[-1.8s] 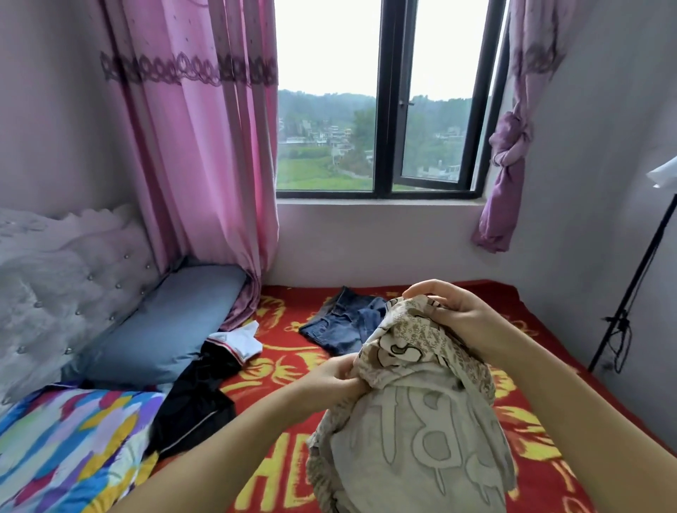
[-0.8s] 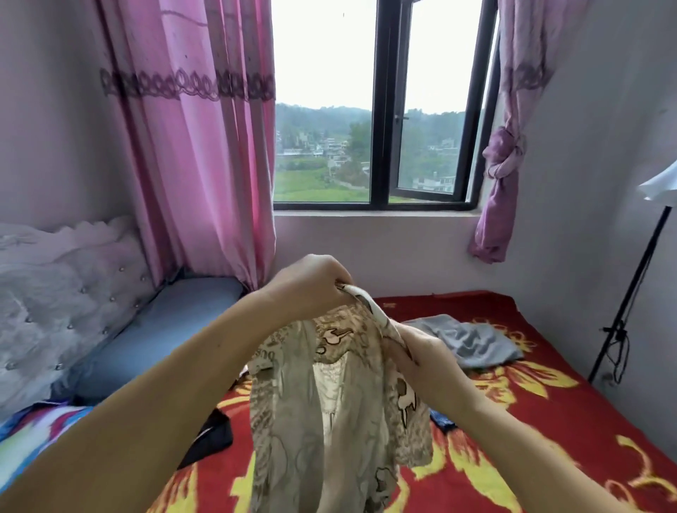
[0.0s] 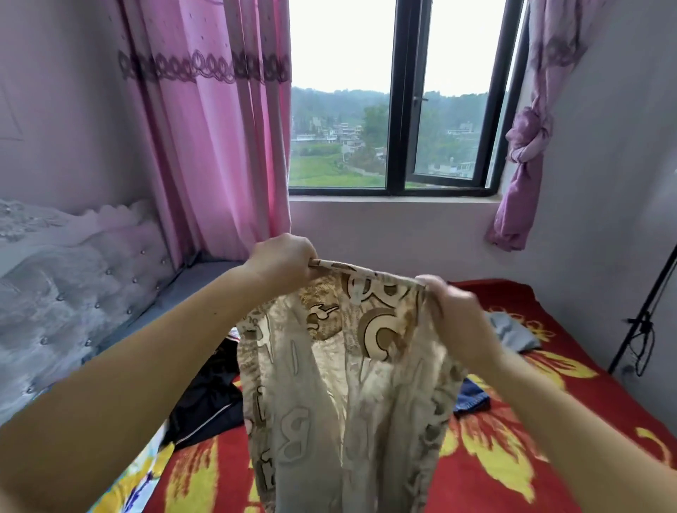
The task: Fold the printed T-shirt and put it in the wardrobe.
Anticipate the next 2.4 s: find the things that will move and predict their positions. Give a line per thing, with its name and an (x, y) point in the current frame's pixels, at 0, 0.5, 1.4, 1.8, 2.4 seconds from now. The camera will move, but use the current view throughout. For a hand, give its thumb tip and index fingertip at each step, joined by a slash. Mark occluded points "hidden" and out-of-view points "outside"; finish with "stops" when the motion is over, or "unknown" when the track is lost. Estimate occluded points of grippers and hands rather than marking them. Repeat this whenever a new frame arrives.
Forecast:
beige letter-printed T-shirt: (344, 386) (373, 372) (362, 330) (382, 375) (373, 367)
left hand: (333, 267)/(310, 277) (308, 277)/(320, 280) (316, 197)/(309, 212) (365, 217)/(371, 228) (352, 257)/(363, 244)
right hand: (431, 296)/(418, 279) (436, 266)/(425, 279) (420, 208)/(429, 219) (361, 210)/(360, 232) (363, 240)/(350, 222)

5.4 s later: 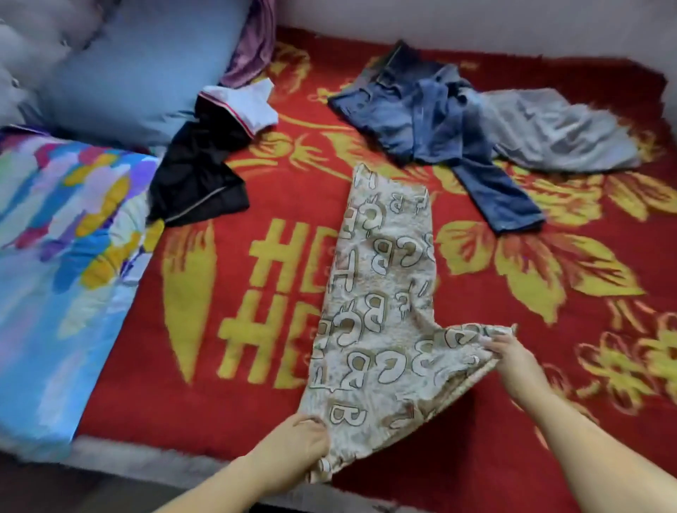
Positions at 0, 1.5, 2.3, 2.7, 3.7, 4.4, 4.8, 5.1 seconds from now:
beige letter-printed T-shirt: (381, 323) (383, 279) (387, 288) (383, 298) (376, 330) (379, 333) (376, 326) (375, 325)
left hand: (295, 478)/(303, 474) (339, 362)/(358, 330) (378, 319)/(376, 295) (365, 317)/(357, 292) (341, 293)/(342, 293) (366, 318)/(356, 292) (336, 342)/(360, 312) (330, 339)/(359, 310)
right hand: (488, 352)/(485, 344) (405, 368)/(381, 329) (386, 328)/(389, 303) (390, 327)/(397, 303) (416, 307)/(404, 300) (400, 318)/(405, 298) (395, 360)/(380, 318) (406, 340)/(379, 313)

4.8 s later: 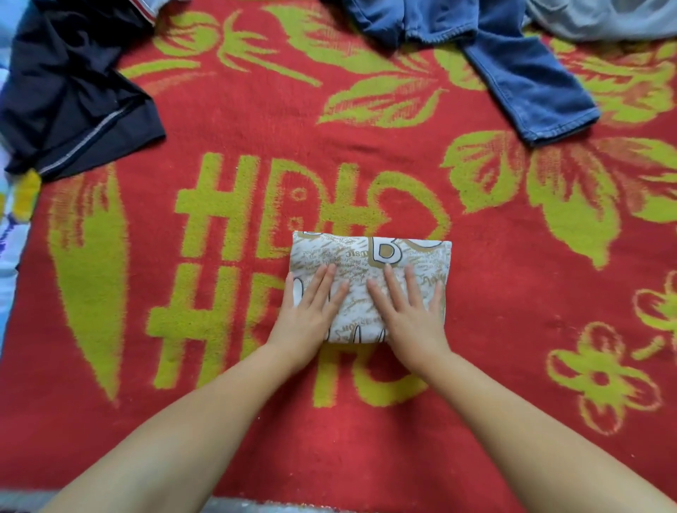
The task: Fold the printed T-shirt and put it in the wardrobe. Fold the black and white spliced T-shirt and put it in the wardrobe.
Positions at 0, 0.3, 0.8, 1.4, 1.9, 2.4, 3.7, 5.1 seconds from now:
beige letter-printed T-shirt: (365, 289) (363, 292) (127, 503) hidden hidden outside outside hidden
left hand: (312, 315)/(340, 274) (299, 319)/(337, 273) outside unknown
right hand: (394, 330)/(370, 277) (409, 309)/(367, 273) (229, 477)/(118, 475) unknown

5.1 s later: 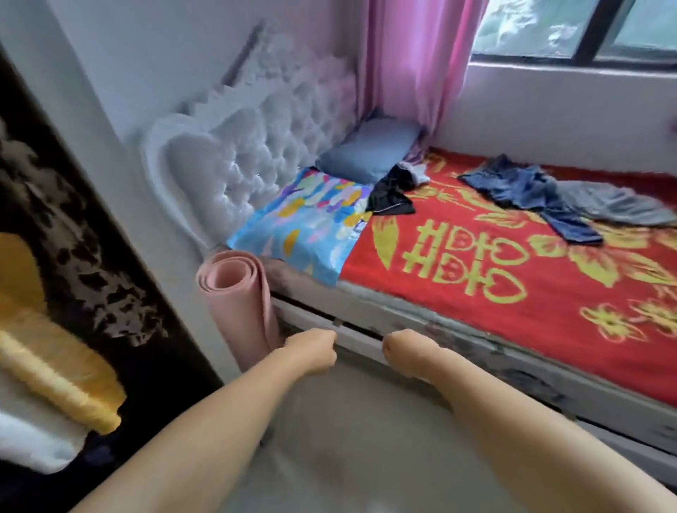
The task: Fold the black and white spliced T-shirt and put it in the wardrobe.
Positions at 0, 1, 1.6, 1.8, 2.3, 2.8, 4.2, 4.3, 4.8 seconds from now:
black and white T-shirt with red trim: (396, 188) (396, 188) (396, 188) (396, 188) (405, 195) (428, 214) (493, 189) (496, 186) (495, 172)
left hand: (328, 347)/(333, 340) (473, 223)/(470, 228) (427, 217)/(427, 219) (421, 220)/(422, 218) (408, 209)/(412, 200) (442, 237)/(447, 237) (499, 151)/(501, 150) (497, 131)/(505, 131) (525, 106)/(516, 104)
right hand: (395, 353)/(393, 357) (531, 241)/(525, 250) (469, 225)/(465, 232) (450, 226)/(447, 227) (435, 233)/(436, 227) (446, 221)/(437, 224) (509, 142)/(504, 140) (512, 133)/(507, 132) (516, 106)/(514, 104)

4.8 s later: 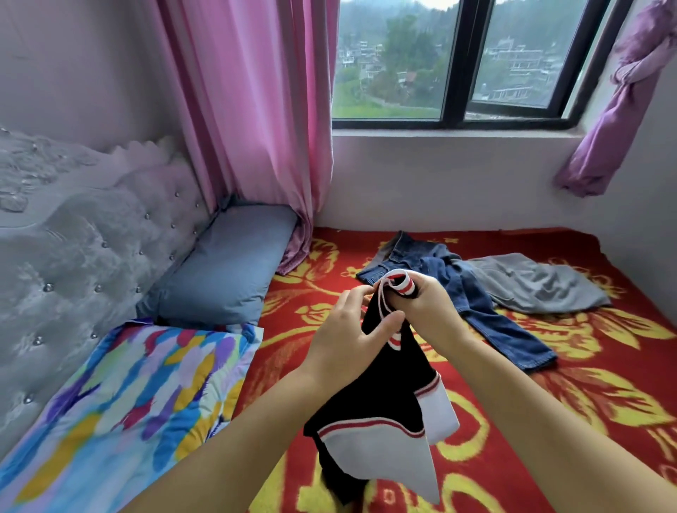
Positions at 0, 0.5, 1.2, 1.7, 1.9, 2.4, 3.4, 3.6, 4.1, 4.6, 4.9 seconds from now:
black and white T-shirt with red trim: (381, 391) (363, 365) (319, 360) (349, 355) (348, 339) (355, 335) (295, 323) (293, 338) (326, 252) (367, 363) (370, 418)
left hand: (401, 314)/(380, 287) (340, 261)/(356, 266) (268, 226)/(270, 246) (257, 225)/(267, 245) (303, 229)/(315, 241) (331, 219)/(345, 191) (289, 196)/(288, 199) (250, 236)/(242, 235) (276, 110)/(270, 119) (358, 426)/(359, 419) outside
right hand: (381, 291)/(376, 291) (393, 263)/(395, 259) (430, 266)/(427, 274) (419, 219)/(443, 241) (387, 194)/(402, 230) (359, 235)/(341, 226) (373, 325)/(371, 324) (406, 307)/(409, 310) (472, 188)/(471, 193) (496, 369)/(487, 366) (505, 455)/(492, 450)

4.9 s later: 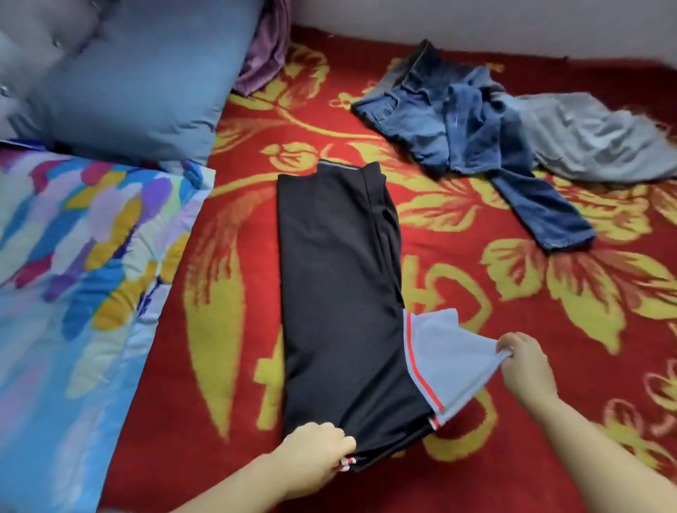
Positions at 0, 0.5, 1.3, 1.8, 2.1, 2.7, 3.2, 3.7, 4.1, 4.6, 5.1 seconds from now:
black and white T-shirt with red trim: (349, 317) (342, 325) (340, 305) (342, 316) (340, 312) (342, 317) (343, 372) (342, 355) (344, 356) (346, 374) (347, 365)
left hand: (346, 455)/(342, 445) (360, 471)/(356, 468) (334, 325)/(322, 295) (299, 386)/(287, 392) (341, 380)/(339, 352) (305, 445)/(317, 385) (282, 450)/(290, 457) (340, 446)/(339, 394) (296, 423)/(328, 384) (305, 345)/(314, 345) (333, 352)/(329, 328)
right hand: (513, 365)/(497, 358) (368, 360)/(352, 326) (382, 328)/(393, 310) (388, 373)/(387, 346) (351, 378)/(346, 350) (400, 468)/(369, 408) (393, 450)/(353, 434) (353, 438)/(356, 384) (395, 438)/(358, 385) (399, 351)/(384, 345) (376, 349)/(379, 326)

